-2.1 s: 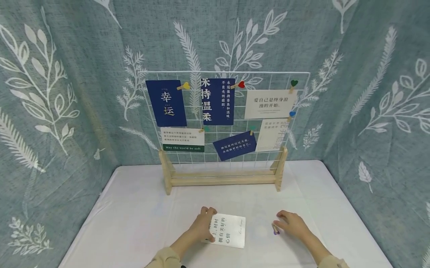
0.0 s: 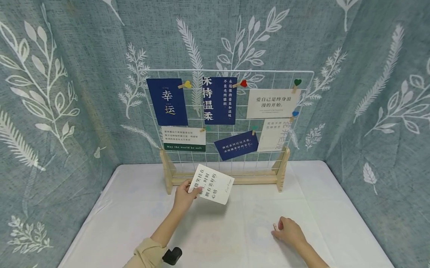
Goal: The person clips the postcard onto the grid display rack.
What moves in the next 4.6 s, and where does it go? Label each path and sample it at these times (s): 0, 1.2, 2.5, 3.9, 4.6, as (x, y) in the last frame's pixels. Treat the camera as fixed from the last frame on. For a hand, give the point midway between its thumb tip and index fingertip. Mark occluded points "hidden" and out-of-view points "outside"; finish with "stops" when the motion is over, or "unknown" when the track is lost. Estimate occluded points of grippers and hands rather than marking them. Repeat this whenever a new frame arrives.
white postcard with dark Chinese text: (212, 185) (201, 191) hidden (194, 165) (195, 166)
wooden clip with purple heart: (275, 228) (275, 218) (222, 161) (210, 152) (208, 152)
right hand: (266, 228) (266, 213) (214, 160) (206, 152) (202, 152)

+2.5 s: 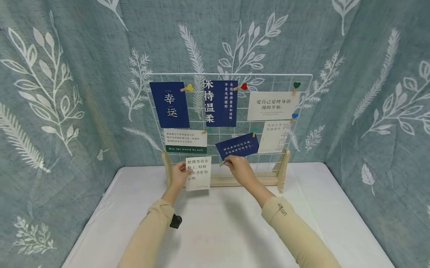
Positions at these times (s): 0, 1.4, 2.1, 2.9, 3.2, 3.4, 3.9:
wooden clip with purple heart: (223, 163) (211, 154) stops
right hand: (216, 162) (207, 154) (203, 154) (202, 152) (204, 151) (204, 152) (206, 155)

